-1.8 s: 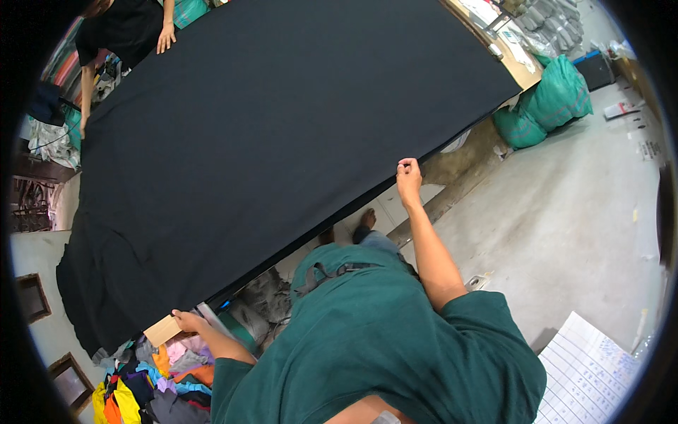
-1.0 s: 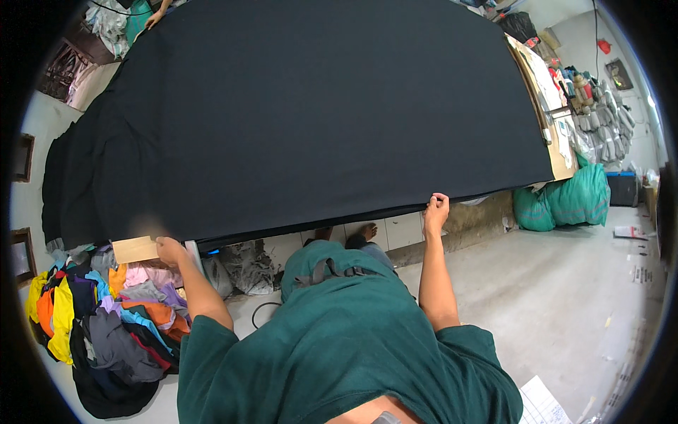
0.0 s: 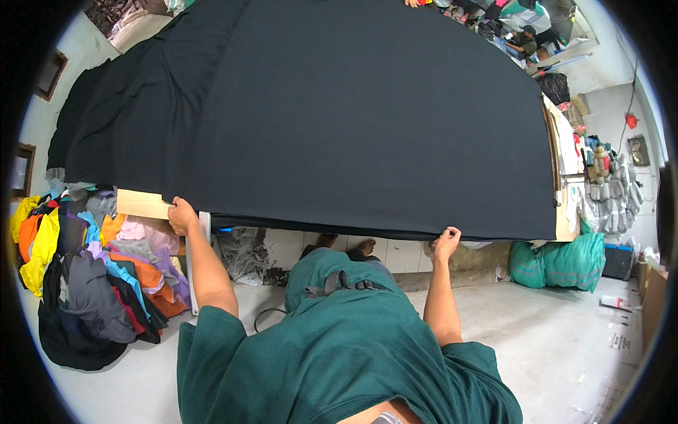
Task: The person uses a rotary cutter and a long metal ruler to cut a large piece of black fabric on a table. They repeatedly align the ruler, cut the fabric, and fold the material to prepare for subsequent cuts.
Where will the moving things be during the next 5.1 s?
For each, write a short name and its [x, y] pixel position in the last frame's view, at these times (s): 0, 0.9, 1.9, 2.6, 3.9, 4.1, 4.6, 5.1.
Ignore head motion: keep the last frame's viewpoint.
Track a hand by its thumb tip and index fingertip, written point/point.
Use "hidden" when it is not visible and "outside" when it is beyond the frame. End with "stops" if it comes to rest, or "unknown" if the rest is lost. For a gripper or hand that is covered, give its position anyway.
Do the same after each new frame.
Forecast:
large black fabric: [323, 122] [312, 131] [347, 95] [316, 103] [261, 100] stops
white rotary fabric cutter: hidden hidden hidden outside [180, 40] outside outside hidden
left hand: [174, 199]/[178, 206] [179, 198]/[183, 208] [250, 178]/[245, 167] [239, 152]/[234, 141] [209, 24]/[213, 31] outside [171, 219]/[168, 214] [171, 185]/[175, 200]
right hand: [446, 230]/[448, 227] [454, 234]/[455, 234] [440, 227]/[443, 226] [426, 223]/[423, 216] [346, 182]/[344, 182] [348, 186]/[345, 186] [346, 184]/[344, 185] [283, 172]/[279, 163]

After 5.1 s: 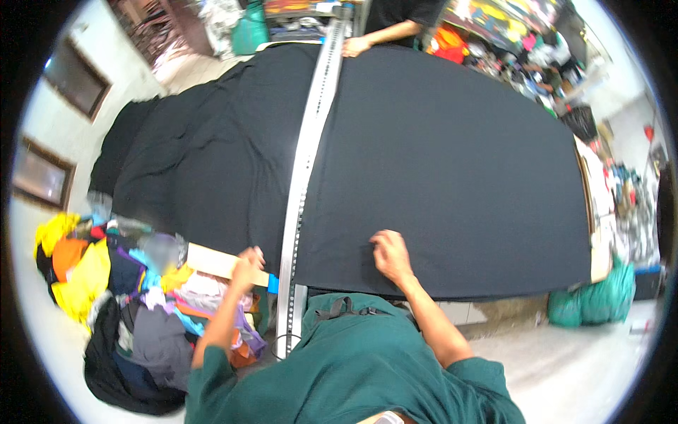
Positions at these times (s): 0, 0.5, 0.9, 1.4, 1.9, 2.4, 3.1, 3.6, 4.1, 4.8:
large black fabric: [339, 170] [339, 170] [349, 174] [348, 169] [320, 178] [364, 160] [465, 168] [517, 195] [536, 204] [552, 202]
long brown weight bar: [586, 193] [586, 193] [586, 193] [586, 193] [586, 193] [586, 193] [586, 193] [586, 193] [586, 193] [596, 209]
left hand: [257, 249]/[257, 261] [265, 267]/[264, 276] [262, 249]/[243, 258] [241, 238]/[239, 240] [238, 247]/[246, 244] [193, 180]/[203, 171] [448, 211]/[420, 206] [588, 257]/[579, 263] [583, 259]/[572, 261] [582, 258]/[576, 257]
right hand: [379, 249]/[375, 242] [309, 295]/[297, 279] [423, 264]/[418, 260] [348, 244]/[349, 225] [522, 225]/[515, 231] [515, 314]/[505, 320] [494, 346]/[492, 344] [531, 328]/[527, 327] [584, 283]/[582, 279] [593, 251]/[591, 246]

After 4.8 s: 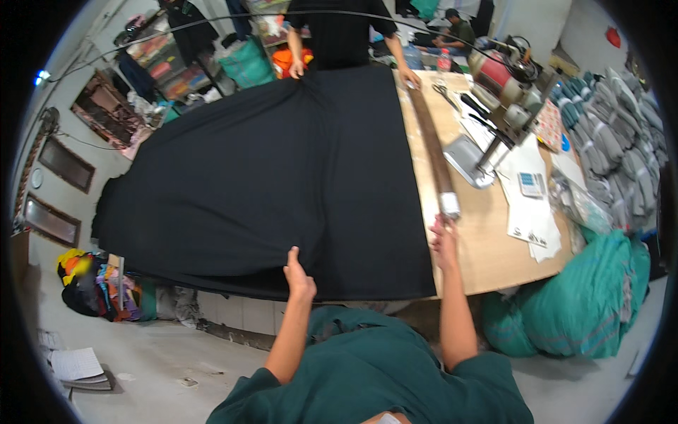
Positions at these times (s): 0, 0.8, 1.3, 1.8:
large black fabric: [244, 185] [216, 201] [232, 194] [233, 183]
long brown weight bar: [432, 146] [399, 147] stops
left hand: [293, 248]/[302, 248] [302, 242]/[314, 238] [213, 251]/[225, 252] [230, 189]/[240, 212]
right hand: [431, 228]/[439, 217] [330, 214]/[329, 216] [455, 226]/[454, 213] [442, 203]/[451, 198]

